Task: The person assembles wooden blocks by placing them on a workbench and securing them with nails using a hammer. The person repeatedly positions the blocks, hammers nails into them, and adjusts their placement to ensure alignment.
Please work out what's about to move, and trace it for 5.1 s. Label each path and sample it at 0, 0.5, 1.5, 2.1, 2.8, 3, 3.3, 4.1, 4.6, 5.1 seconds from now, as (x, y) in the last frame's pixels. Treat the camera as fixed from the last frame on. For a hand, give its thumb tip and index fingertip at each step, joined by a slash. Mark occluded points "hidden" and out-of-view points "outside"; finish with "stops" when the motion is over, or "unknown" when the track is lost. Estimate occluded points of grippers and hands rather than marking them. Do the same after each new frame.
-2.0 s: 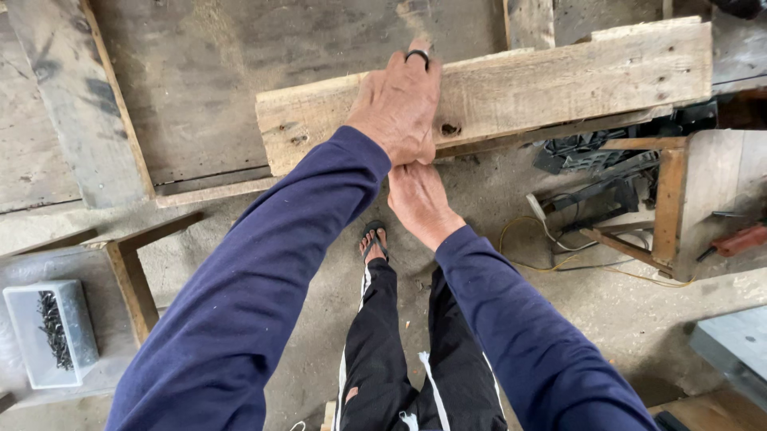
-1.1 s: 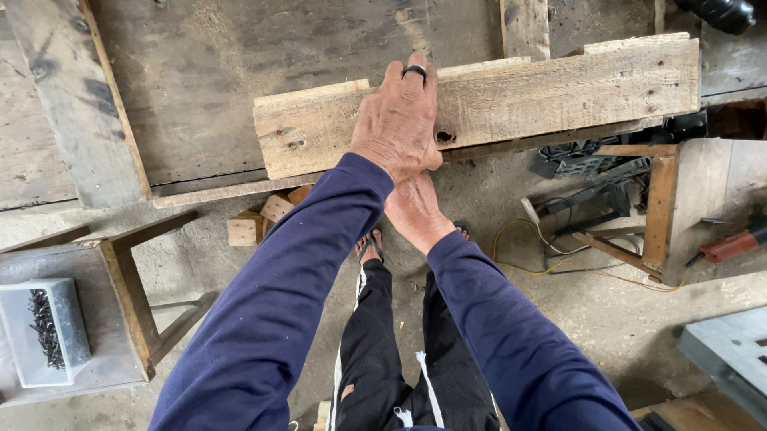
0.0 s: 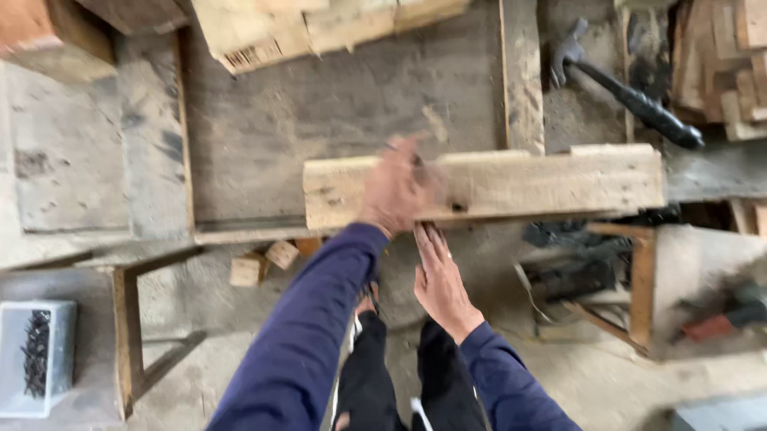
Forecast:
wooden plank assembly with blocks: (483, 186) (483, 186) (450, 207) (455, 203) (458, 202) (458, 199) (452, 200) (464, 207) (457, 196) (454, 195)
left hand: (455, 182)/(433, 133) (406, 204)/(406, 206) (426, 229)/(424, 234) (435, 230)/(435, 234) (436, 228)/(429, 226) (436, 225)/(433, 227) (434, 227)/(432, 230) (364, 173)/(370, 161) (375, 152)/(379, 153) (379, 152)/(376, 141)
right hand: (427, 264)/(422, 231) (498, 285)/(484, 266) (496, 265)/(506, 230) (474, 240)/(485, 223) (481, 240)/(496, 220) (481, 249)/(499, 227) (482, 253)/(497, 229) (444, 312)/(455, 268) (375, 248)/(383, 219) (374, 254)/(384, 224)

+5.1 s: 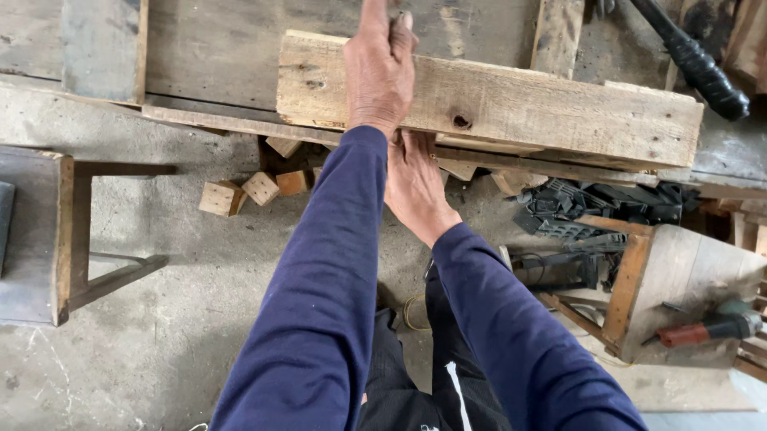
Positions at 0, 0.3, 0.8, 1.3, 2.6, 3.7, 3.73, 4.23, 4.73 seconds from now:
black-handled claw hammer: (677, 46) (677, 46) (677, 46) (677, 46) (643, 27) (545, 219) (545, 220) (560, 205) (630, 210)
metal nail: hidden hidden hidden hidden (489, 182) (509, 99) (510, 102) (518, 109) (514, 110)
left hand: (403, 14)/outside (408, 13)/(405, 30) (453, 97)/(445, 77) (432, 136)/(453, 99) (470, 162)/(477, 156) (518, 106)/(516, 93) (520, 106)/(518, 93) (515, 118)/(521, 109) (509, 112)/(514, 106)
right hand: (373, 165)/(392, 130) (438, 245)/(436, 221) (544, 158)/(572, 76) (528, 158)/(544, 74) (643, 79)/(675, 48) (526, 251)/(519, 260) (526, 251)/(519, 260) (542, 251)/(529, 258) (592, 274)/(564, 265)

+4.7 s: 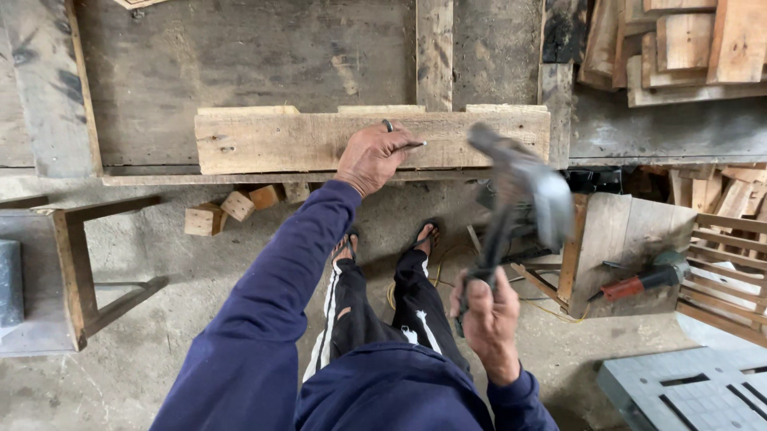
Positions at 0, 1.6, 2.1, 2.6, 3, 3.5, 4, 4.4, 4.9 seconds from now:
black-handled claw hammer: (501, 227) (702, 343) (492, 201) (468, 217) (460, 212) (464, 226) (449, 214) (545, 208) (628, 291)
metal nail: hidden (353, 102) (347, 88) (350, 104) (352, 117) (356, 135) (358, 127) (364, 135) (364, 135)
left hand: (413, 146)/(417, 140) (363, 115)/(362, 111) (361, 108)/(357, 101) (335, 142)/(345, 119) (324, 145)/(326, 140) (367, 139)/(364, 131) (367, 136)/(364, 123) (327, 113)/(331, 91) (314, 93)/(287, 62)
right hand: (477, 284)/(466, 275) (624, 349)/(590, 285) (475, 250)/(469, 252) (467, 248)/(465, 259) (461, 247)/(459, 257) (457, 268)/(454, 271) (434, 268)/(434, 266) (467, 288)/(458, 268) (523, 343)/(482, 266)

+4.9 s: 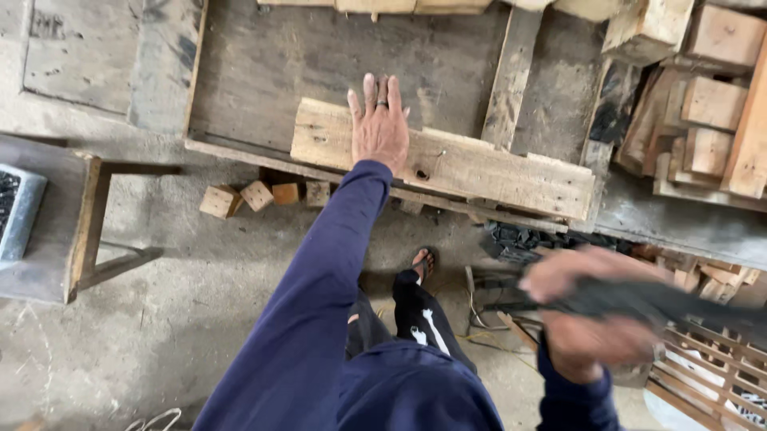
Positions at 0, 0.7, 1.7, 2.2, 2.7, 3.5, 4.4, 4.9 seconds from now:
wooden plank assembly with blocks: (441, 164) (447, 164) (453, 166) (461, 167) (637, 1) outside outside outside
black-handled claw hammer: (683, 311) (507, 254) (566, 122) stops
pale wooden block with black stamp: outside outside outside outside outside outside outside (286, 2)
left hand: (405, 112)/(389, 80) (408, 110)/(395, 84) (369, 113)/(344, 85) (424, 172)/(409, 176) (689, 40)/outside outside (302, 6)/outside (278, 7)/outside
right hand: (608, 335)/(572, 276) (481, 258)/(476, 262) (552, 167)/(561, 145) (518, 172)/(518, 166) (703, 109)/(683, 109) outside (407, 3)/outside (389, 6)/outside

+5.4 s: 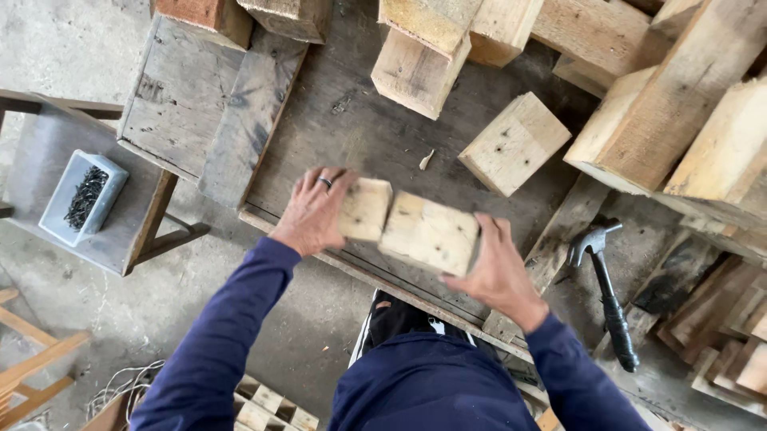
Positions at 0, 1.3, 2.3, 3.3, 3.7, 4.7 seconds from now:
pale wooden block with black stamp: (356, 210) (400, 254) (394, 254) (412, 251) (408, 256) (398, 265)
pale wooden block with nail holes: (429, 233) (462, 292) (481, 295) (470, 292) (469, 287) (465, 303)
left hand: (341, 238)/(351, 167) (380, 284)/(417, 238) (404, 298)/(371, 231) (407, 299)/(429, 231) (414, 304)/(437, 228) (376, 279)/(424, 242)
right hand: (446, 274)/(477, 214) (474, 331)/(508, 284) (500, 334)/(529, 284) (479, 325)/(517, 282) (482, 323)/(512, 270) (477, 331)/(516, 282)

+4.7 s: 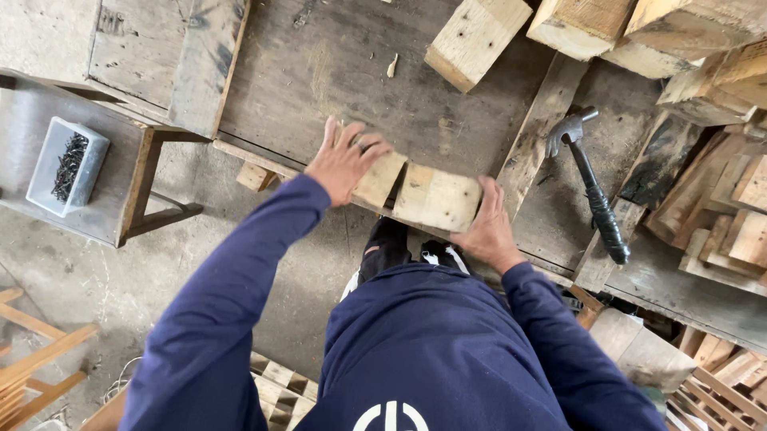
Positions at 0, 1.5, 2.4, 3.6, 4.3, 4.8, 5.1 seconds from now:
pale wooden block with black stamp: (369, 176) (355, 175) (355, 175) (355, 175) (355, 175) (341, 167) (334, 167)
pale wooden block with nail holes: (437, 199) (426, 198) (440, 203) (435, 202) (435, 202) (420, 190) (430, 206)
pale wooden block with nail holes: (478, 38) (464, 36) (556, 254) (548, 260) (551, 249) stops
left hand: (347, 187)/(388, 140) (430, 229)/(440, 168) (445, 244)/(471, 173) (523, 289)/(553, 232) (408, 239)/(414, 187) (345, 185)/(377, 144) (333, 187)/(369, 149)
right hand: (454, 229)/(485, 170) (412, 53)/(486, 31) (559, 302)/(571, 244) (570, 311)/(576, 294) (521, 298)/(528, 281) (418, 230)/(419, 171) (425, 246)/(427, 189)

